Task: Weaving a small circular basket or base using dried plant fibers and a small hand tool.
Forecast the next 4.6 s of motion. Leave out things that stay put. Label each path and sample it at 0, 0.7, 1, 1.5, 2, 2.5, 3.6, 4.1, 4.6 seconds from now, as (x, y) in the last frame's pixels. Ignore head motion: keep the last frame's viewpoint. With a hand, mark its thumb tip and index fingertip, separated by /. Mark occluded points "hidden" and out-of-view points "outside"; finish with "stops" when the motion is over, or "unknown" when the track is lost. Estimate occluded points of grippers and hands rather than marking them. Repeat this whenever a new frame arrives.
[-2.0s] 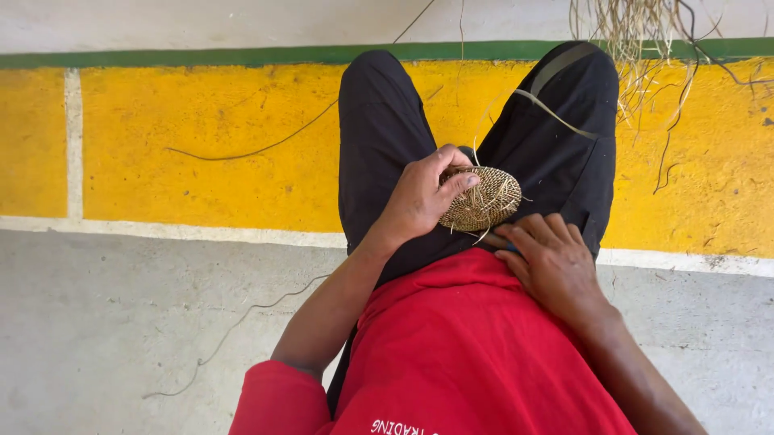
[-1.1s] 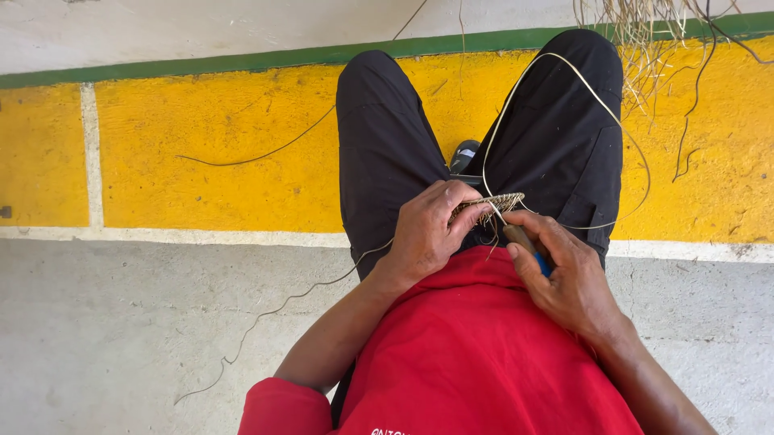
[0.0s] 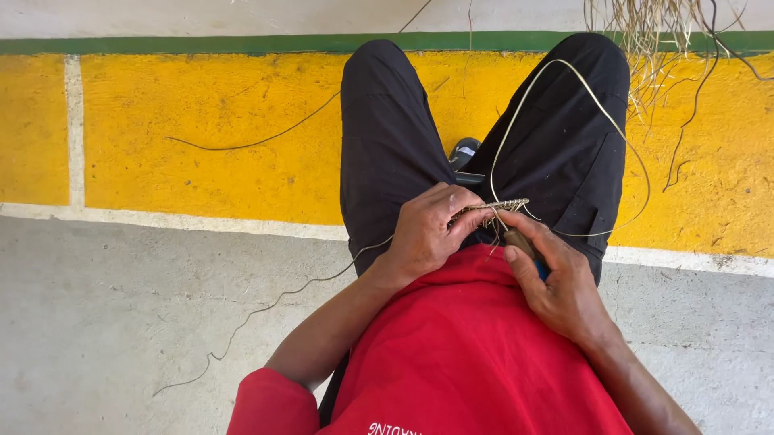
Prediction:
blue-handled awl: (522, 248) (523, 245) (523, 244) (520, 239) (525, 240) (522, 237) (526, 240) (524, 237) (516, 233)

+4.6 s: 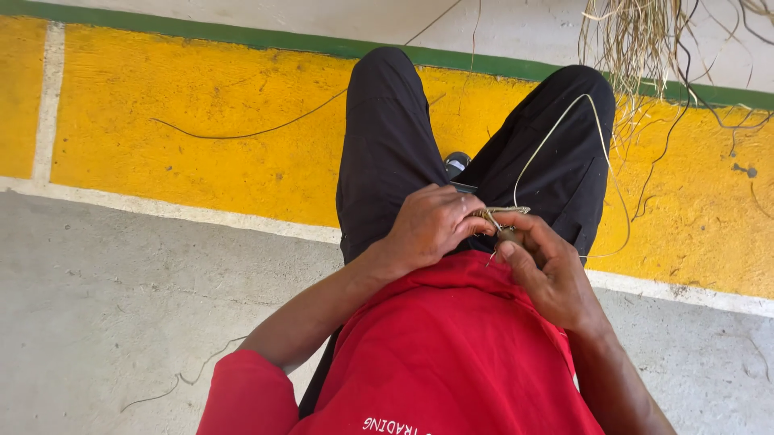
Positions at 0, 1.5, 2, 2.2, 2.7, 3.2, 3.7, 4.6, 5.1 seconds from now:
blue-handled awl: (510, 239) (510, 250) (522, 253) (520, 254) (507, 243) (524, 257) (518, 248) (518, 240) (524, 251)
long pale weaving fiber strand: (593, 104) (626, 125) (616, 117) (603, 115) (601, 114) (598, 115) (597, 111) (606, 104) (600, 99)
left hand: (492, 228)/(482, 211) (470, 217)/(463, 214) (488, 216)/(480, 201) (489, 219)/(483, 206) (491, 229)/(485, 213) (488, 228)/(480, 216) (484, 221)/(481, 205) (491, 218)/(483, 203) (494, 224)/(486, 210)
right hand: (506, 245)/(499, 217) (488, 252)/(491, 220) (501, 257)/(505, 216) (499, 256)/(501, 220) (501, 254)/(493, 227) (503, 262)/(499, 224) (502, 256)/(497, 216) (511, 248)/(508, 219) (507, 258)/(507, 222)

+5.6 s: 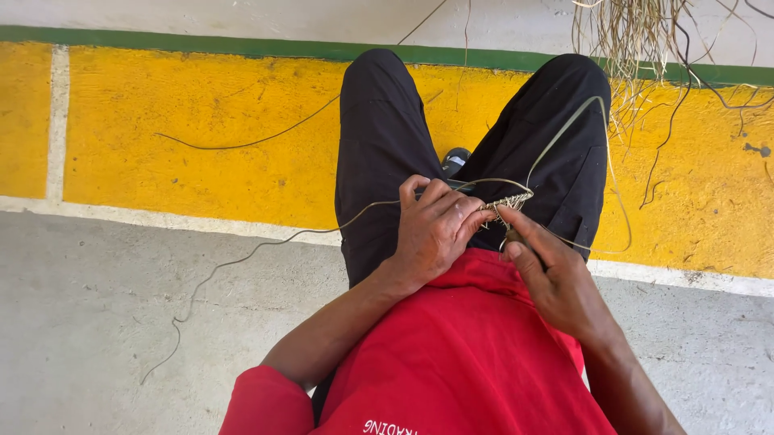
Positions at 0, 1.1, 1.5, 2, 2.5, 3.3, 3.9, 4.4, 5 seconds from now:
small round woven fiber base: (505, 204) (502, 202) (502, 205) (488, 194) (451, 126) (449, 158) (456, 219) stops
blue-handled awl: (515, 240) (504, 229) (516, 244) (505, 239) (498, 258) (504, 253) stops
long pale weaving fiber strand: (601, 101) (597, 102) (601, 102) (603, 107) (573, 75) (581, 95) (555, 100) (564, 105) (570, 107)
left hand: (491, 217)/(481, 205) (487, 218)/(481, 204) (485, 217)/(483, 204) (469, 193)/(463, 181) (408, 113)/(413, 102) (406, 158)/(402, 140) (433, 212)/(434, 201) (443, 228)/(442, 215) (437, 228)/(413, 237)
right hand: (509, 248)/(502, 210) (506, 237)/(492, 212) (505, 249)/(497, 212) (500, 242)/(495, 208) (501, 274)/(514, 261) (495, 175)/(490, 161) (503, 237)/(503, 192) (476, 234)/(479, 217) (478, 239)/(480, 229)

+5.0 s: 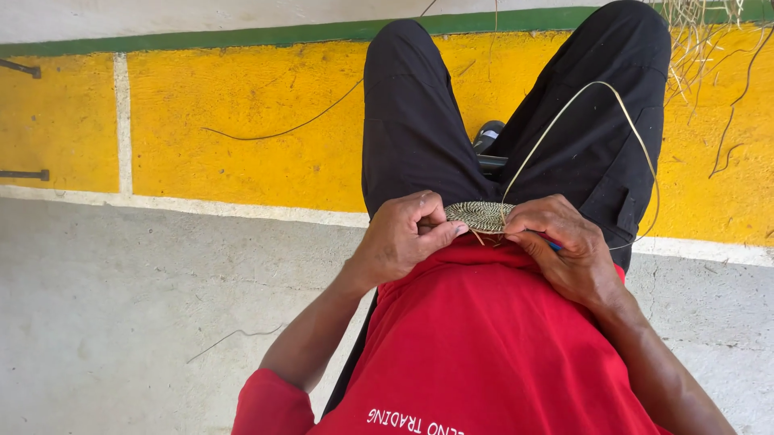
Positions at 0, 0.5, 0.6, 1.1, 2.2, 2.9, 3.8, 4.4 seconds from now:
small round woven fiber base: (480, 217) (480, 217) (482, 217) (482, 215) (503, 221) (507, 206) (500, 199) (505, 203)
long pale weaving fiber strand: (614, 92) (622, 99) (628, 104) (628, 104) (643, 104) (642, 116) (549, 87) (552, 206)
left hand: (463, 230)/(439, 238) (475, 231)/(459, 220) (480, 236)/(467, 220) (487, 231)/(464, 240) (491, 218)/(496, 206) (501, 186)/(507, 183) (506, 161)/(515, 152) (516, 167)/(518, 169)
right hand: (509, 240)/(510, 230) (507, 240)/(509, 225) (507, 239)/(510, 225) (506, 237)/(509, 224) (518, 229)/(533, 206) (529, 152)/(530, 154) (764, 188)/outside (620, 248)/(589, 238)

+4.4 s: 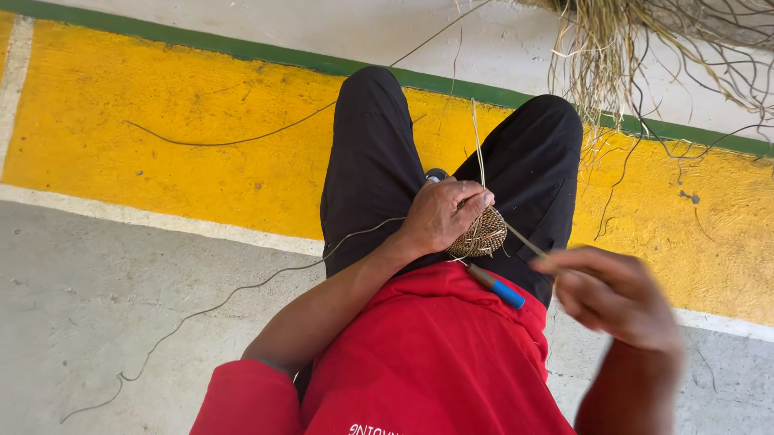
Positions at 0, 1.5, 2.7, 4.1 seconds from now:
small round woven fiber base: (476, 231) (469, 233) (487, 234) (504, 241)
long pale weaving fiber strand: (520, 237) (565, 167) (606, 235) (508, 316)
left hand: (491, 200)/(489, 203) (460, 216)/(494, 203) (479, 210)/(489, 205) (497, 230)/(512, 226)
right hand: (573, 277)/(548, 267) (489, 223)/(495, 220) (527, 178)/(531, 162) (519, 168)/(507, 168)

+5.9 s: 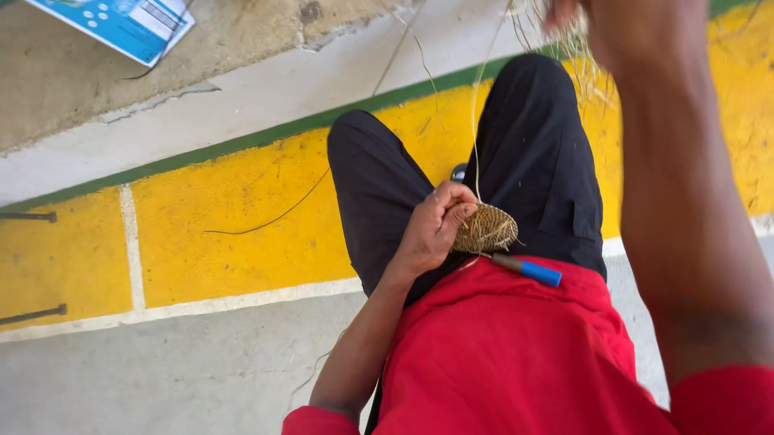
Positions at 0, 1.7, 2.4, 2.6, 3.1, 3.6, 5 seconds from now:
long pale weaving fiber strand: hidden (441, 145) (558, 74) (558, 69) (533, 85) (575, 90) (556, 299)
left hand: (472, 199)/(471, 200) (459, 183)/(470, 173) (463, 195)/(460, 183) (463, 195)/(461, 186) (467, 204)/(463, 197) (470, 217)/(475, 208) (472, 216)/(484, 205)

